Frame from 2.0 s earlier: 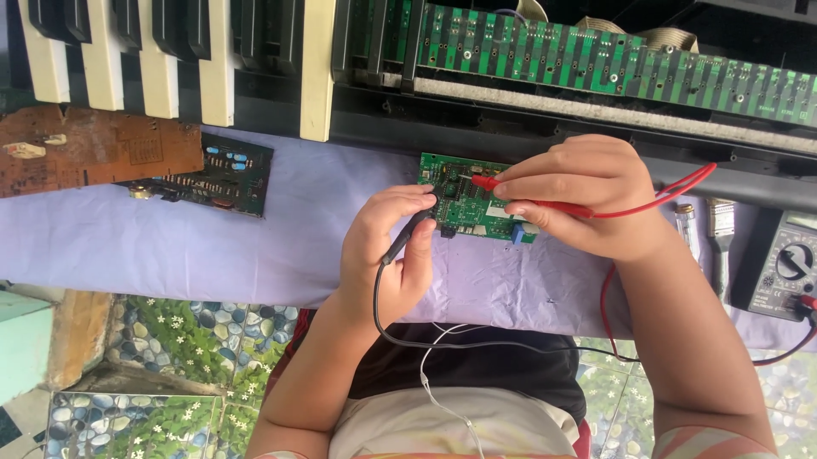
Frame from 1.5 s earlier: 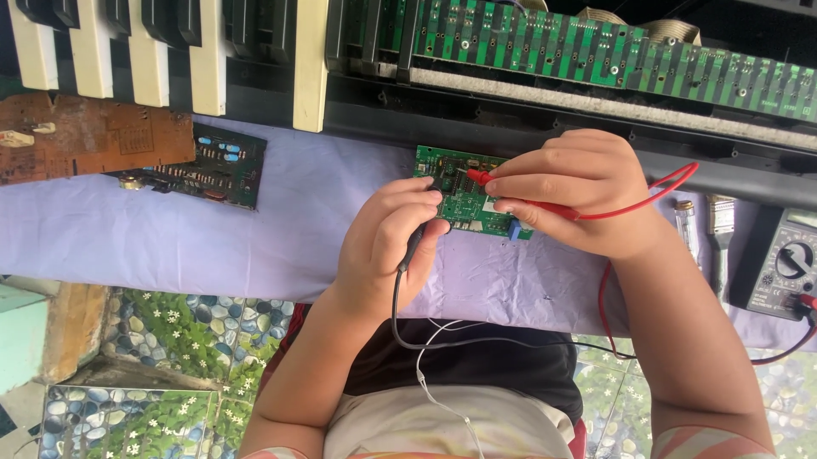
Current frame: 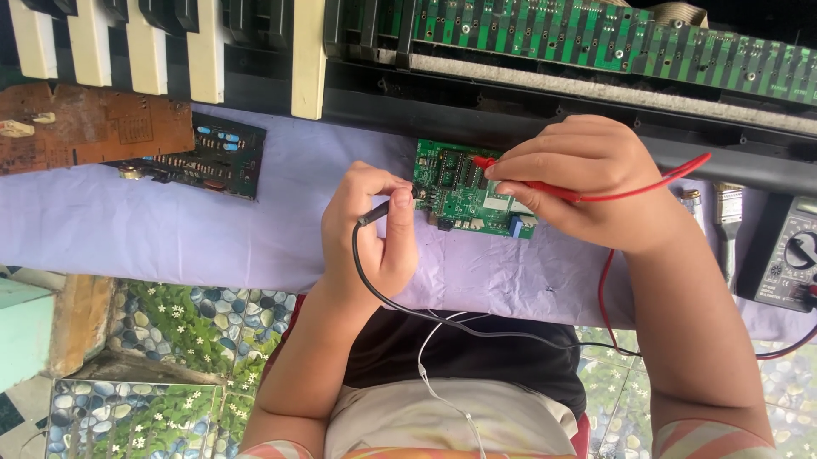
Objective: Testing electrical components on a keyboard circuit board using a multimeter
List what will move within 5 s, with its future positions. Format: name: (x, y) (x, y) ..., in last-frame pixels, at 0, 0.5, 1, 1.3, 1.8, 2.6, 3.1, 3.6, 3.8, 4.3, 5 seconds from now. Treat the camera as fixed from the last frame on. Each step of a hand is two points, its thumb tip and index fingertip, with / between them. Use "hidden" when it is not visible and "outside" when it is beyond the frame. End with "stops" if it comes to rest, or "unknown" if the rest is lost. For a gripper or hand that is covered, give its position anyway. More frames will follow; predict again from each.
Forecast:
red multimeter probe: (526, 181) (533, 188) (527, 206) (508, 206) (503, 206) (503, 186) (503, 200) stops
black multimeter probe: (389, 207) (397, 208) (410, 211) (408, 205) (395, 208) (403, 201) (395, 206) (395, 204) (396, 204) (419, 220) (371, 198)
left hand: (405, 191)/(399, 183) (419, 197)/(411, 186) (445, 213)/(434, 191) (439, 207)/(416, 172) (426, 209)/(401, 171) (421, 207)/(418, 176) (416, 212)/(406, 192) (416, 209)/(401, 179) (417, 209)/(405, 179) (431, 211)/(435, 191) (403, 196)/(397, 181)
right hand: (507, 192)/(499, 177) (505, 193)/(505, 189) (504, 217)/(509, 210) (486, 222)/(491, 206) (488, 222)/(481, 205) (491, 193)/(485, 174) (488, 207)/(483, 193) stops

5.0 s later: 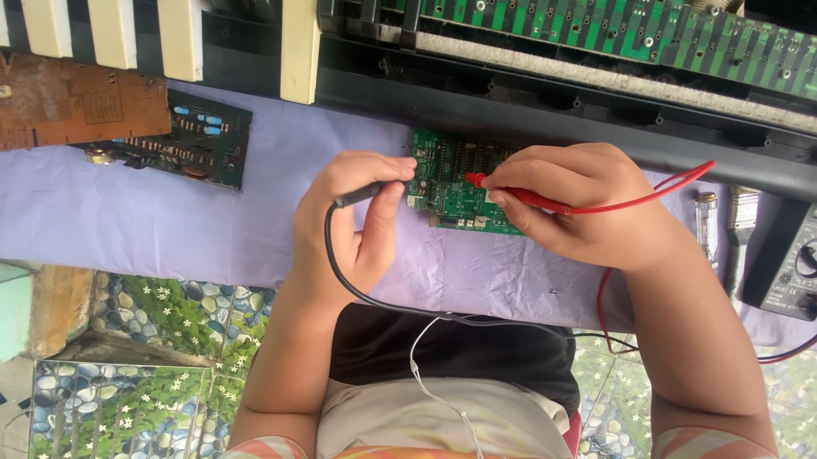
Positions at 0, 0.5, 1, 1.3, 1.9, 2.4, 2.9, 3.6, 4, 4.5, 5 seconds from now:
red multimeter probe: (518, 195) (527, 196) (539, 202) (612, 193) (600, 182) (585, 191) (564, 203) (547, 221) (544, 212) (512, 200) (513, 188)
black multimeter probe: (371, 191) (386, 189) (423, 217) (409, 215) (417, 215) (416, 218) (428, 226) (437, 221) (427, 213) (389, 194) (402, 187)
left hand: (407, 189)/(401, 173) (405, 186)/(406, 169) (442, 220)/(442, 199) (435, 214)/(434, 198) (437, 212)/(437, 195) (438, 214)/(441, 195) (446, 235)/(452, 211) (453, 237)/(455, 212) (447, 212)/(452, 191) (402, 188)/(421, 168) (413, 185)/(429, 165)
right hand: (500, 202)/(497, 191) (504, 204)/(506, 198) (512, 211)/(512, 206) (572, 186)/(579, 200) (568, 166)/(569, 181) (554, 179)/(564, 188) (532, 199)/(544, 207) (507, 214)/(542, 228) (521, 193)/(531, 227) (496, 193)/(492, 199) (494, 179)/(498, 183)

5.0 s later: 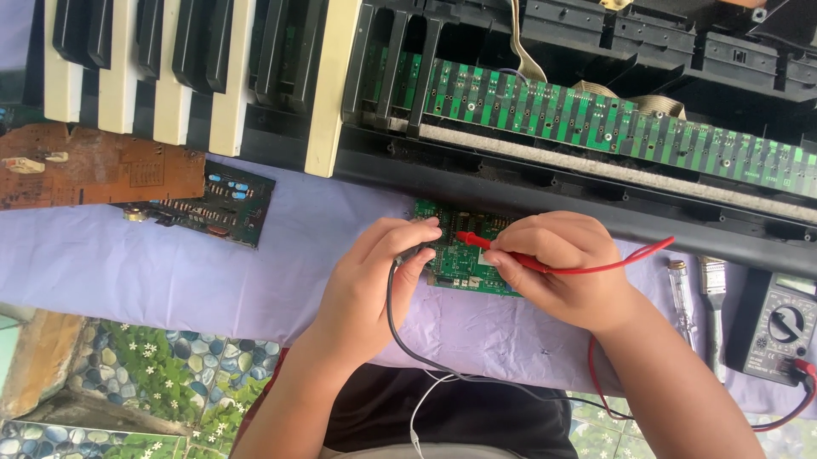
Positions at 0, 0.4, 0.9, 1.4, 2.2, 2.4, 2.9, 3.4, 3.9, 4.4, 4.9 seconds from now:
red multimeter probe: (508, 254) (509, 254) (510, 250) (509, 245) (505, 244) (504, 245) (501, 266) (489, 267) (487, 269) (483, 275) (485, 265)
black multimeter probe: (415, 250) (416, 253) (405, 245) (402, 251) (406, 248) (406, 250) (390, 252) (419, 274) (424, 272) stops
left hand: (424, 248)/(438, 232) (428, 251)/(443, 236) (418, 241)/(430, 227) (421, 243)/(428, 230) (421, 239)/(432, 229) (421, 240)/(431, 228) (406, 247)/(417, 234) (433, 272)/(443, 255) (435, 262)/(445, 253) (433, 258)/(446, 252) (432, 256)/(443, 251)
right hand: (492, 245)/(495, 248) (493, 243)/(496, 249) (499, 237)/(504, 244) (493, 238)/(498, 240) (489, 238)/(490, 238) (488, 238)/(490, 239) (488, 259)/(490, 262) (476, 264)/(471, 260) (473, 268)/(469, 267) (471, 272)/(465, 271) (474, 264)/(469, 266)

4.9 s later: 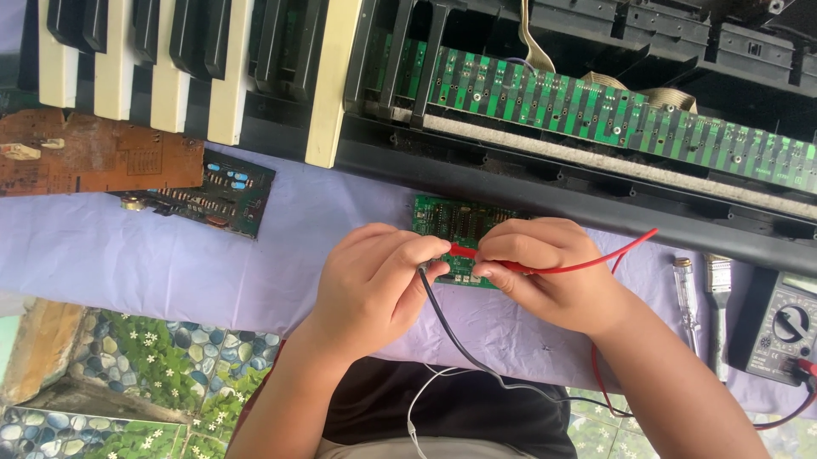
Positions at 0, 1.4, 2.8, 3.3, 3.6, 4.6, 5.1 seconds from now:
red multimeter probe: (493, 260) (522, 268) (513, 264) (515, 265) (534, 272) (549, 252) (559, 269)
black multimeter probe: (429, 261) (430, 269) (458, 315) (461, 310) (461, 305) (433, 274) (442, 279)
left hand: (439, 250)/(450, 245) (451, 264)/(460, 255) (454, 321)/(488, 312) (457, 313)/(490, 303) (455, 310)/(492, 297) (456, 265)/(466, 251) (454, 276)/(467, 267)
right hand: (481, 258)/(476, 261) (510, 256)/(502, 262) (497, 261)/(508, 264) (497, 262)/(513, 268) (513, 261)/(528, 273) (584, 237)/(533, 244) (641, 279)/(548, 251)

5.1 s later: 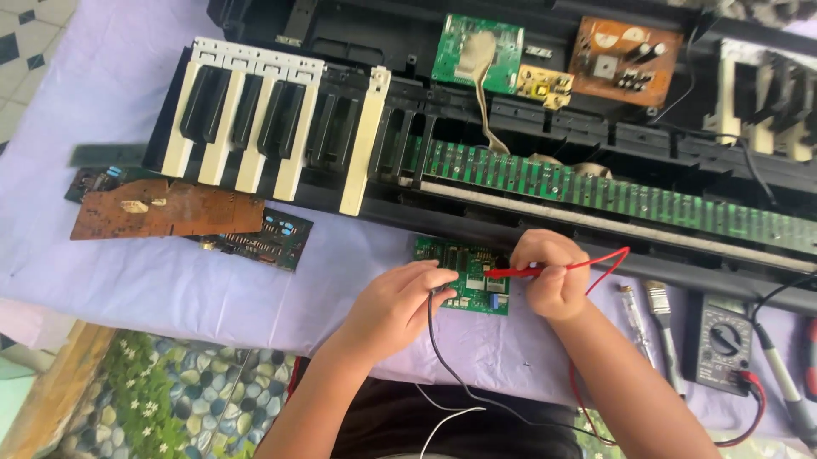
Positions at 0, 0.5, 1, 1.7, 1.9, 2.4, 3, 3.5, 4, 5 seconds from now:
black multimeter probe: (440, 286) (429, 284) (423, 284) (424, 280) (422, 280) (427, 278) (454, 260) (459, 267) stops
left hand: (450, 285)/(457, 273) (445, 291)/(452, 280) (436, 292)/(442, 279) (436, 290)/(440, 272) (437, 290)/(441, 272) (443, 288)/(448, 268) (464, 266)/(468, 248) (467, 273)/(469, 256) (472, 276)/(471, 256) (474, 277)/(476, 254)
right hand: (567, 266)/(515, 266) (598, 269)/(535, 261) (576, 262)/(530, 259) (560, 257)/(525, 260) (554, 255)/(525, 262) (544, 247)/(521, 259) (516, 254)/(515, 263) (503, 260)/(510, 263) (505, 259)/(509, 262) (500, 262)/(503, 260)

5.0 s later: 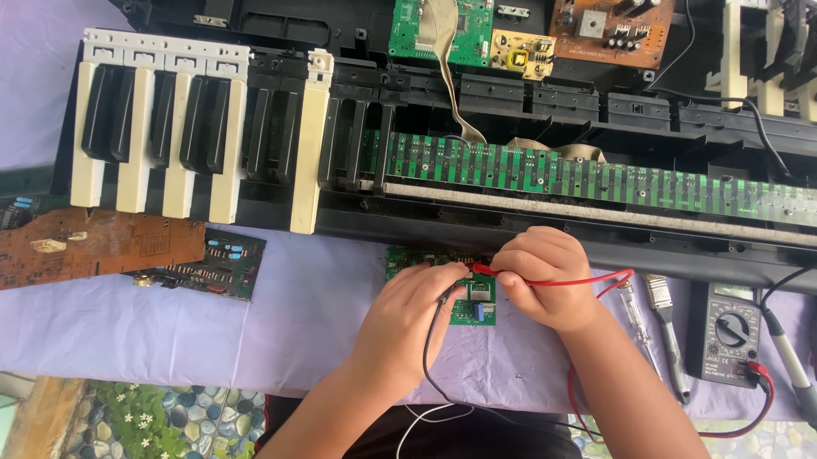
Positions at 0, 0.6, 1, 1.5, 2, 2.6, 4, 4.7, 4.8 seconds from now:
right hand: (492, 274)/(497, 270) (496, 270)/(502, 275) (493, 272)/(500, 274) (498, 266)/(502, 273) (499, 266)/(503, 273) (503, 262)/(508, 268) (500, 265)/(508, 270) (494, 271)/(503, 272) (493, 271)/(504, 273)

